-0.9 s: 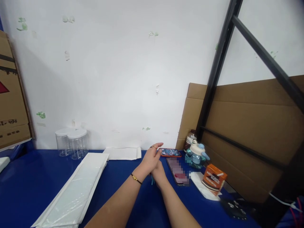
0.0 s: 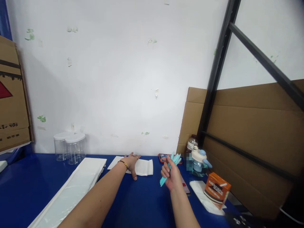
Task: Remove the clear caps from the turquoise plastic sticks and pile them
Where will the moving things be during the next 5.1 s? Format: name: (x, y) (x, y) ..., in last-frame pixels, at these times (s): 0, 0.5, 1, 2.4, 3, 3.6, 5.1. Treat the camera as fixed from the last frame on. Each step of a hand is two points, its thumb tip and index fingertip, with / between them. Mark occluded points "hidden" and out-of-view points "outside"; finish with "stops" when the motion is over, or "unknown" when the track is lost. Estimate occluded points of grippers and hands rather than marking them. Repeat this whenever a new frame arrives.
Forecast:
white bubble mailer: (133, 166) (143, 166) (145, 172) (127, 161) (132, 156) (139, 190) (130, 205)
bunch of turquoise plastic sticks: (170, 170) (171, 165) (174, 169) (138, 148) hidden hidden hidden
left hand: (134, 180)/(142, 157) (144, 178)/(149, 160) (145, 185)/(149, 165) (137, 161)/(123, 151) (123, 161)/(108, 149) (136, 158)/(140, 153) (132, 161)/(133, 168)
right hand: (168, 155)/(164, 160) (170, 156)/(167, 161) (167, 161)/(167, 164) (140, 139)/(137, 139) (145, 141)/(139, 141) (148, 154)/(146, 142) (146, 163)/(147, 166)

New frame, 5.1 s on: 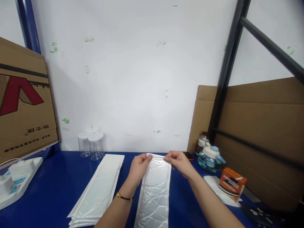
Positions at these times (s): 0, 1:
white bubble mailer: (155, 193) (107, 179)
stack of white bubble mailers: (99, 190) (100, 200)
left hand: (153, 155)/(152, 162) (110, 166)/(109, 166)
right hand: (165, 157)/(165, 161) (107, 175)/(119, 161)

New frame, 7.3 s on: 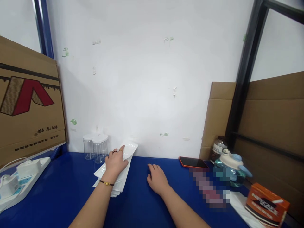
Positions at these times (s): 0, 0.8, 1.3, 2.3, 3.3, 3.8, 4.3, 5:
white bubble mailer: (119, 163) (143, 187) (153, 170) (147, 167) (134, 161) (130, 155) (147, 158) (162, 161)
bunch of turquoise plastic sticks: hidden hidden hidden (168, 180) (158, 186) (157, 184) (150, 186) (155, 187)
left hand: (125, 159)/(124, 145) (141, 179)/(157, 192) (135, 159)/(145, 165) (139, 158)/(138, 155) (128, 141)/(123, 147) (122, 135)/(116, 140) unknown
right hand: (150, 174)/(148, 165) (169, 168)/(167, 159) (173, 162)/(171, 160) (168, 188)/(164, 180) (167, 194)/(158, 185) (151, 188)/(150, 187) (155, 191)/(151, 182) (170, 174)/(166, 169)

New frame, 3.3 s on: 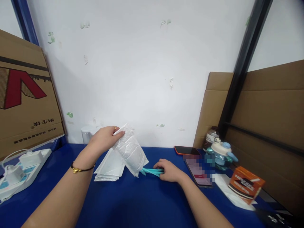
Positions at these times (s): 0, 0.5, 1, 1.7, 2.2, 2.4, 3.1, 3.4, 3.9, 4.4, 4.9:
white bubble mailer: (129, 151) (125, 145) (141, 147) (158, 149) (155, 153) stops
bunch of turquoise plastic sticks: (153, 172) (152, 170) (145, 172) (150, 173) (155, 173) (155, 173) (144, 174) stops
white bubble mailer: hidden hidden hidden hidden hidden hidden (116, 157) (120, 151) (142, 170) (143, 157) (141, 154)
left hand: (123, 133)/(118, 138) (116, 127)/(111, 132) unknown
right hand: (160, 177)/(153, 170) (147, 173)/(146, 172) (150, 175)/(146, 168) (164, 161)/(161, 157) (166, 179)/(160, 170) (162, 177)/(156, 165) (156, 184)/(151, 163) (154, 173)/(151, 160) (164, 151)/(163, 146) (165, 151)/(165, 152) (157, 162)/(153, 160)

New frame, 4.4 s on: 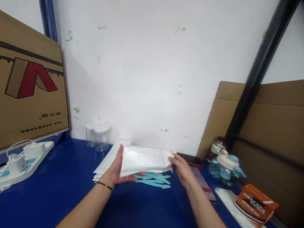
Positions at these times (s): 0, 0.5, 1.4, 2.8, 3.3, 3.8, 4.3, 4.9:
white bubble mailer: (146, 161) (143, 156) (109, 146) (162, 153) stops
bunch of turquoise plastic sticks: hidden hidden (144, 171) (157, 176) (162, 178) stops
left hand: (126, 147)/(145, 158) (142, 154)/(142, 142) (103, 142)/(107, 132) (147, 148)/(147, 146) unknown
right hand: (170, 158)/(169, 159) (160, 168)/(156, 165) (154, 177)/(149, 172) (152, 181)/(152, 171) (180, 164)/(178, 160) (181, 164)/(179, 162) (184, 164)/(183, 164) (183, 160)/(182, 161)

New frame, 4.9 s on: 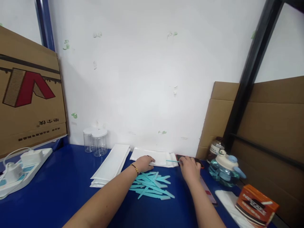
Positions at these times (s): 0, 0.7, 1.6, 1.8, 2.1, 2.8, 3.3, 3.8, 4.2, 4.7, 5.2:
white bubble mailer: hidden (117, 160) (136, 182) (137, 182) (139, 181) (145, 188) (144, 184) (142, 183) (144, 183) (142, 178) (143, 181)
left hand: (153, 169)/(155, 162) (121, 167)/(115, 152) (137, 176)/(147, 177) (137, 180)/(147, 176) (140, 182)/(147, 172) (149, 183)/(155, 182) (147, 176)/(151, 175) (144, 177)/(150, 177) (144, 177)/(150, 180) (141, 171)/(149, 175) (142, 175)/(146, 176)
right hand: (181, 162)/(181, 163) (156, 178)/(155, 180) (163, 166)/(160, 162) (165, 163)/(161, 163) (166, 161)/(164, 163) (166, 158)/(166, 162) (164, 161)/(166, 164) (167, 160)/(168, 169) (167, 161)/(167, 169) (165, 163)/(166, 164) (173, 157)/(167, 164)

